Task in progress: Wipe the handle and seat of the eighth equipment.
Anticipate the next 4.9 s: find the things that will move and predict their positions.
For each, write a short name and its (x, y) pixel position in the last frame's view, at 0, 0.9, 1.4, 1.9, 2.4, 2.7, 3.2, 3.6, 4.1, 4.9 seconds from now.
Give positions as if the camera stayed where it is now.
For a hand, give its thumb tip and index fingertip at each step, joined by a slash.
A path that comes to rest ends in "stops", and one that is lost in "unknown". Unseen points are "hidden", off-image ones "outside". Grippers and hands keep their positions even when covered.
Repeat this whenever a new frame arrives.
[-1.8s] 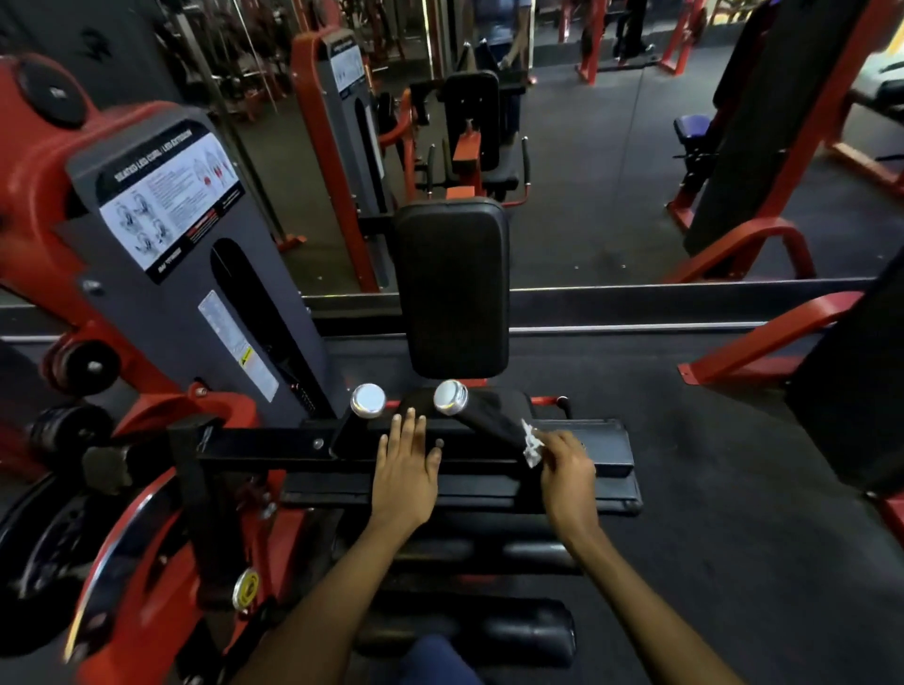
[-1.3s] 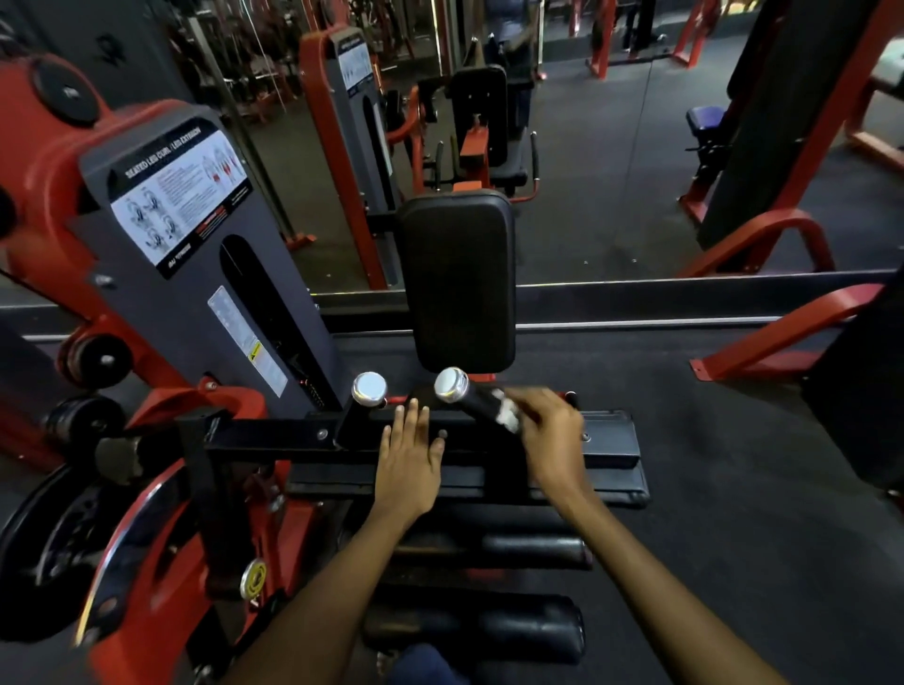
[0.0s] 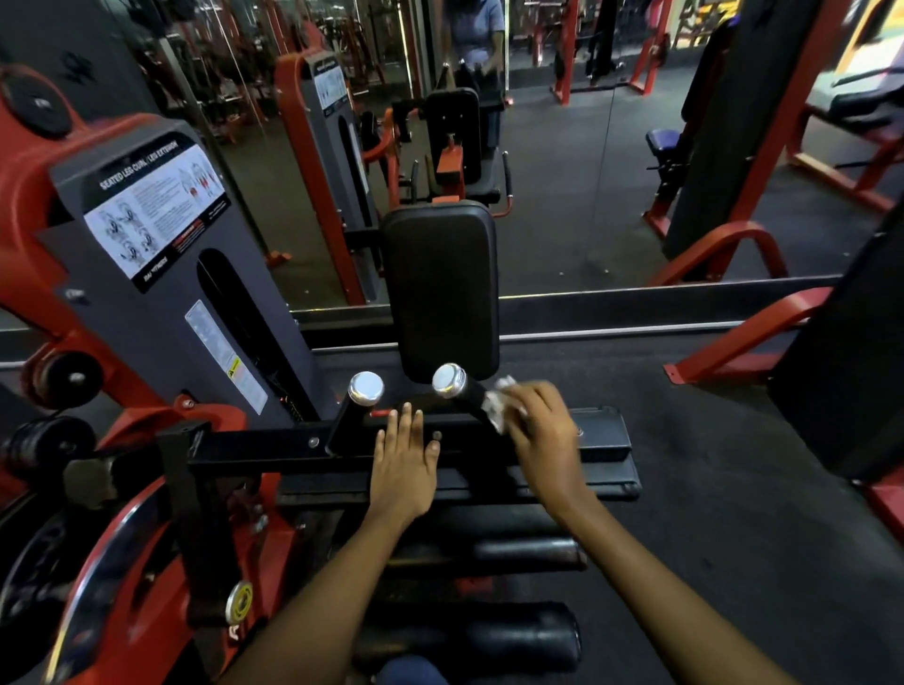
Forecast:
crumpled white wipe: (499, 403) (465, 374) (543, 439) (543, 434) (535, 444) (548, 435) (502, 370) (512, 401) (481, 371) (500, 445)
left hand: (434, 434)/(413, 406) (431, 436)/(412, 404) (436, 434)/(413, 407) (431, 437)/(413, 406) (431, 437)/(413, 406) (430, 437)/(412, 406) (432, 435)/(412, 407) (435, 436)/(413, 407) (430, 445)/(415, 410) (422, 465)/(434, 436)
right hand: (499, 407)/(491, 392) (488, 379)/(455, 358) (564, 424)/(552, 417) (557, 447)/(536, 441) (543, 464)/(533, 443) (555, 440)/(550, 413) (517, 402)/(487, 363) (510, 396)/(486, 389) (491, 380)/(465, 374) (489, 441)/(492, 432)

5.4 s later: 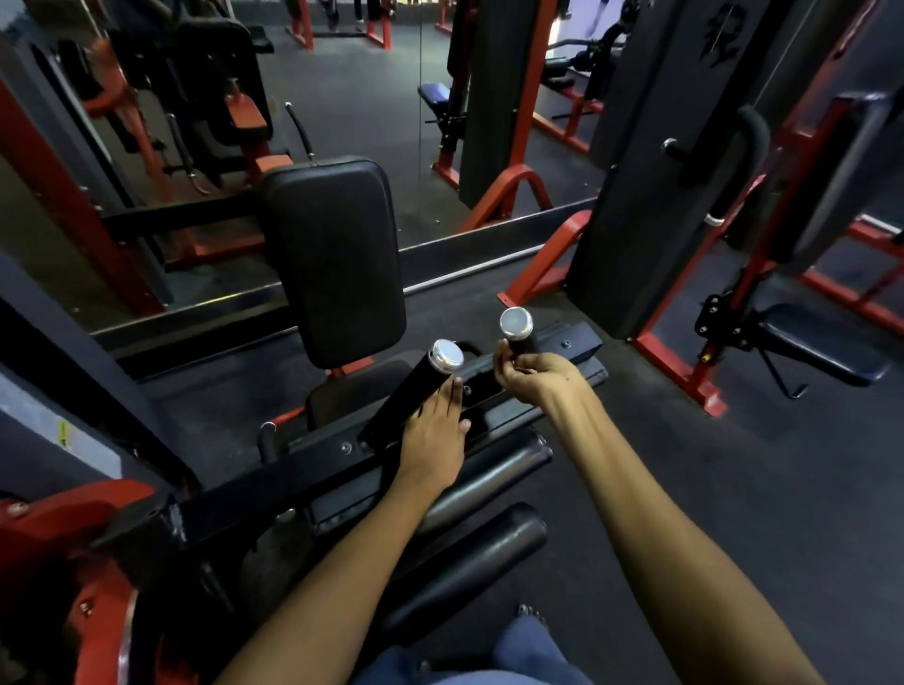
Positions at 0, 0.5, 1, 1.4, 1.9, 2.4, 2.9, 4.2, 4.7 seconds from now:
crumpled white wipe: (516, 366) (535, 372) (545, 348) (545, 330) (537, 311) (541, 363) (544, 405) (847, 404) (787, 279)
left hand: (465, 414)/(452, 369) (467, 416)/(451, 371) (469, 417)/(453, 371) (468, 420)/(454, 372) (468, 417)/(454, 371) (468, 417)/(455, 370) (469, 419)/(453, 373) (768, 403)/(747, 366) (759, 275)/(740, 250)
right hand: (507, 368)/(499, 354) (535, 380)/(534, 378) (544, 362)/(533, 346) (548, 350)/(546, 312) (550, 343)/(546, 305) (544, 351)/(525, 337) (545, 408)/(543, 417) (873, 412)/(864, 415) (805, 278)/(795, 277)

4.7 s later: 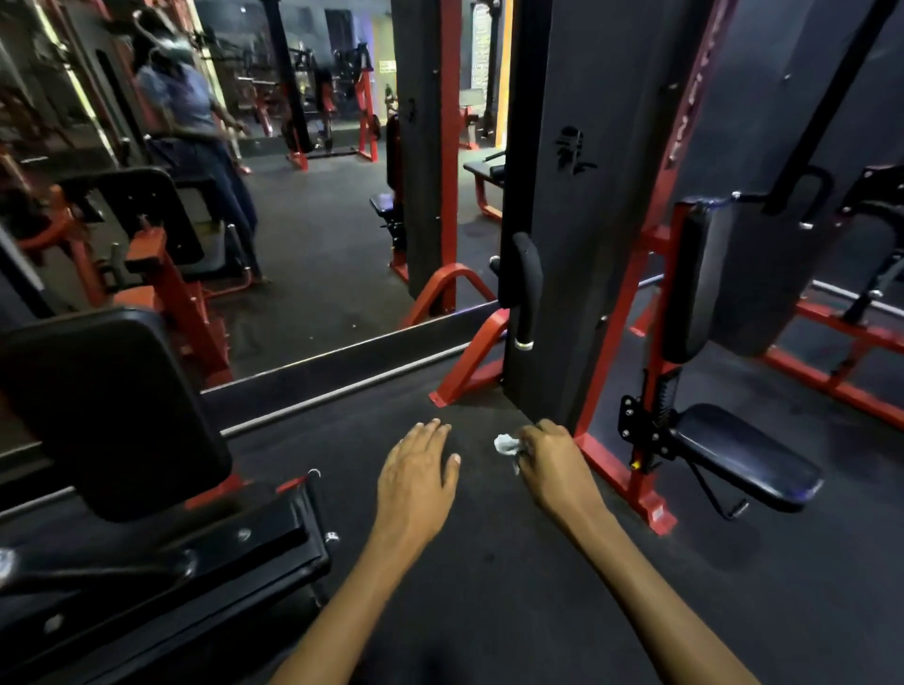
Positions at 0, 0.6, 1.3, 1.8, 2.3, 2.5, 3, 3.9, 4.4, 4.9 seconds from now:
crumpled white wipe: (508, 446) (407, 373) (226, 379) (109, 446) (44, 588) (30, 619) outside outside outside outside
left hand: (453, 449)/(444, 413) (387, 403)/(366, 389) (208, 421)/(179, 425) (125, 490)/(98, 510) (87, 626)/(49, 664) (78, 654)/outside (79, 660)/outside stops
right hand: (526, 446)/(522, 443) (416, 367)/(414, 367) (227, 373)/(229, 379) (111, 440)/(115, 445) (51, 579)/(34, 598) (38, 613)/(13, 629) outside outside outside outside

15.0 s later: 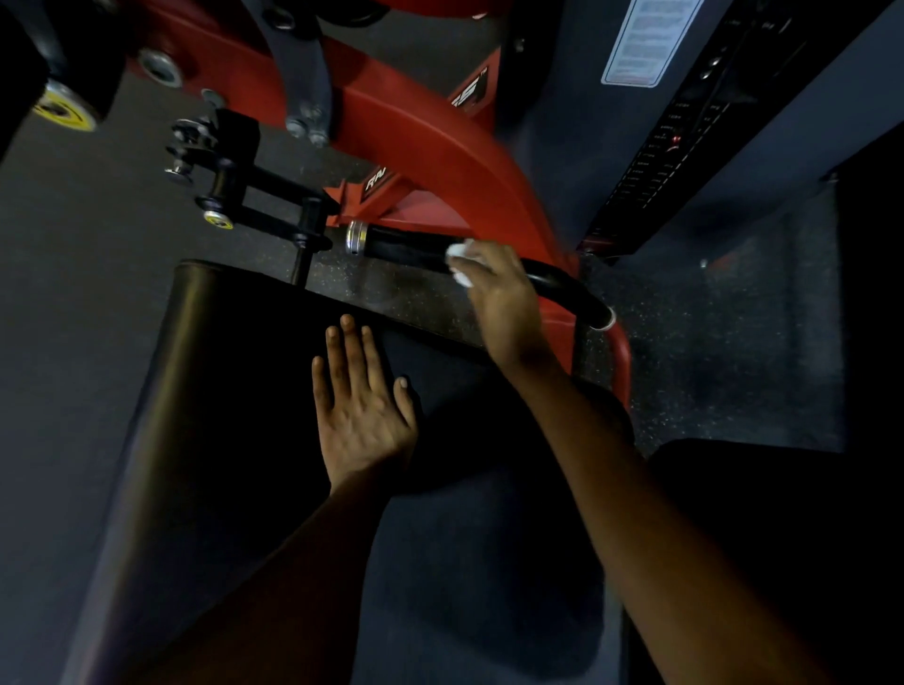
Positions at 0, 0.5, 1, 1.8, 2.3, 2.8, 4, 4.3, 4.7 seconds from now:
crumpled white wipe: (460, 263) (529, 368) outside outside outside outside outside outside outside
left hand: (394, 377)/(351, 331) (393, 387)/(363, 343) outside/(281, 675) outside outside outside outside outside outside
right hand: (485, 309)/(469, 281) (545, 374)/(537, 344) outside outside outside outside outside outside outside

